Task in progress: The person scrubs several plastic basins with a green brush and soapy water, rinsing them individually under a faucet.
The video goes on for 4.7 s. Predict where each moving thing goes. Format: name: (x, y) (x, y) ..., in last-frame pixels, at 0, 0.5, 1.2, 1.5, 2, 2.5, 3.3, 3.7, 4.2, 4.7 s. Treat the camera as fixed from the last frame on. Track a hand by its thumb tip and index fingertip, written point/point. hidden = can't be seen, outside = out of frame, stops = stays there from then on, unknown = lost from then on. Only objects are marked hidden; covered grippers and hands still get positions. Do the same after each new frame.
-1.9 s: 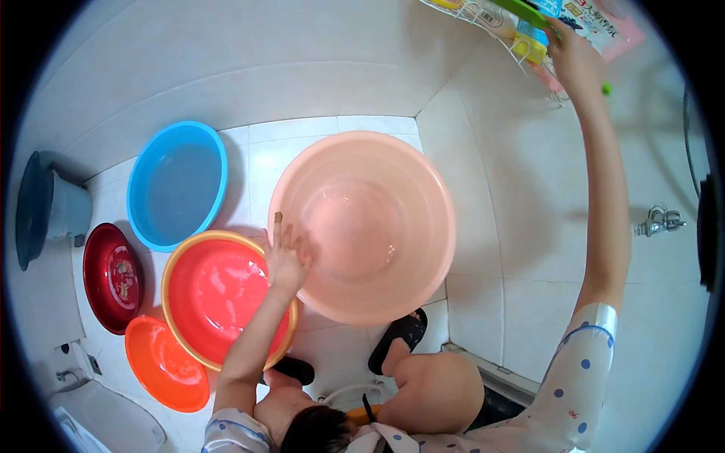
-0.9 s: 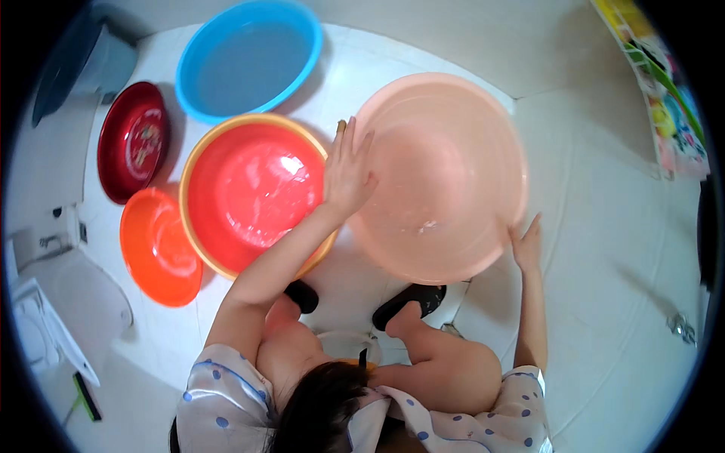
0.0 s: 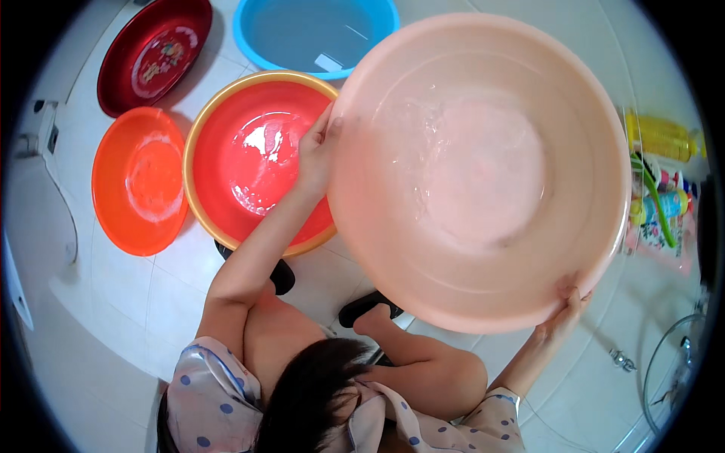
pale pink plastic basin: (478, 172) (459, 142) (423, 120) (415, 119) (472, 160) (466, 188) (463, 201) stops
red basin with gold rim: (268, 164) (268, 164) (268, 164) (268, 164) (268, 164) (276, 161) (287, 156) (282, 166) (281, 164) (289, 164)
left hand: (343, 118)/(340, 100) (302, 132)/(319, 122) (288, 127)/(299, 119) (312, 129)/(310, 119) (296, 159)/(288, 144) (262, 194)/(258, 177) (194, 190)/(199, 161) (253, 151)/(252, 121) (327, 228)/(335, 204) (217, 178)/(233, 162)
right hand: (566, 287)/(583, 265) (555, 292)/(586, 252) (502, 300)/(537, 284) (514, 292)/(541, 277) (552, 258)/(563, 237) (488, 257)/(489, 247) (352, 186)/(368, 174) (352, 192)/(357, 180) (367, 209)/(369, 199) (370, 204)/(375, 189)

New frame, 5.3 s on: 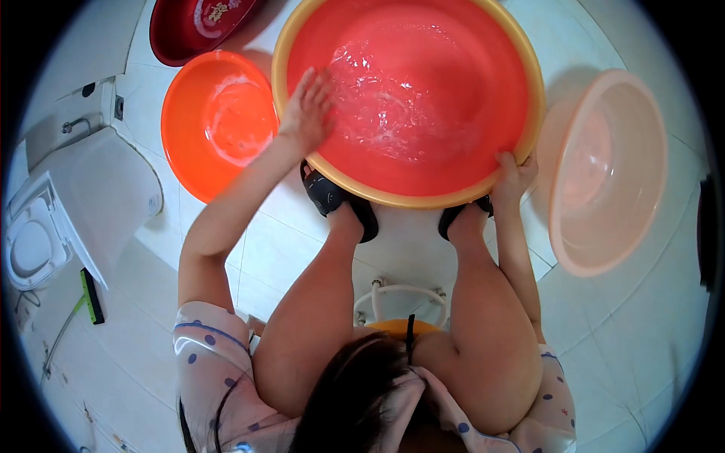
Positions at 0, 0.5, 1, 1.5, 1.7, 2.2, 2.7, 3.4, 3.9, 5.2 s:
red basin with gold rim: (408, 93) (412, 92) (414, 90) (416, 97) (416, 96) (405, 94) (400, 104) (392, 114) (412, 117) (439, 117)
left hand: (314, 98)/(344, 88) (432, 179)/(423, 149) (323, 61)/(310, 37) (313, 71)/(299, 61) (314, 70)/(297, 56) (295, 76)/(278, 58) (295, 89)/(274, 59) (293, 101)/(275, 68) (313, 119)/(291, 91) (365, 132)/(381, 105)
right hand: (504, 150)/(510, 131) (502, 155)/(509, 141) (514, 139)/(528, 122) (471, 104)/(471, 96) (442, 149)/(443, 133) (481, 139)/(473, 117) (432, 156)/(423, 149) (468, 123)/(459, 114) (346, 91)/(344, 81) (550, 115)/(551, 76)

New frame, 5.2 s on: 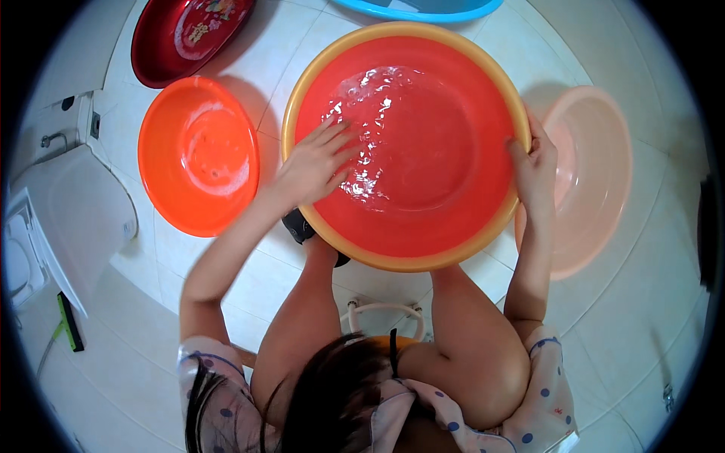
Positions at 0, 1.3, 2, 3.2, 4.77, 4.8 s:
red basin with gold rim: (407, 146) (402, 146) (410, 141) (393, 143) (395, 129) (391, 133)
left hand: (336, 162)/(351, 135) (447, 125)/(463, 93) (341, 94)/(371, 77) (380, 188)/(362, 151) (288, 147)/(264, 116) (292, 146)/(266, 117)
right hand: (513, 141)/(515, 103) (512, 144)/(518, 101) (519, 139)/(523, 96) (504, 152)/(515, 117) (493, 159)/(505, 131) (496, 161)/(506, 133)

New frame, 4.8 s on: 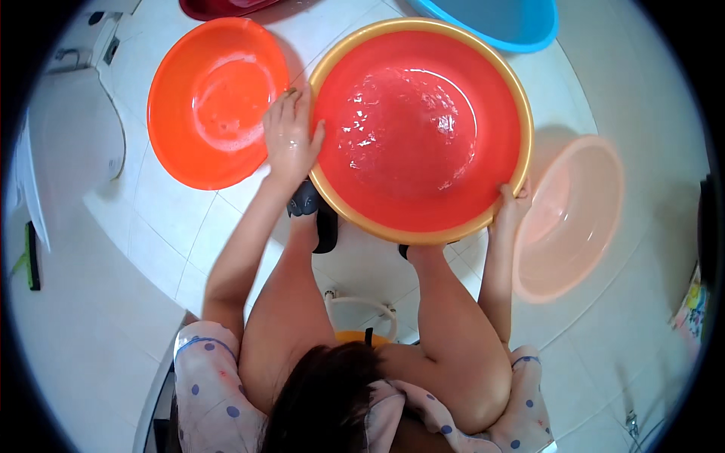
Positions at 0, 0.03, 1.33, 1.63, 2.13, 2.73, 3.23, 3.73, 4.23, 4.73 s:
red basin with gold rim: (418, 130) (420, 131) (267, 40) (233, 27) (114, 81) (211, 50) (182, 95) (198, 128) (209, 122) (209, 122)
orange plastic basin: (221, 103) (221, 103) (221, 103) (221, 103) (262, 102) (353, 90) (393, 111) (382, 105) stops
left hand: (318, 115)/(308, 78) (321, 116)/(308, 80) (238, 108)/(271, 88) (247, 105)/(288, 81) (372, 110)/(364, 86) (398, 177)/(425, 144) (399, 202)/(433, 185) (398, 200)/(417, 175) (379, 88)/(382, 58) (456, 131)/(449, 102)

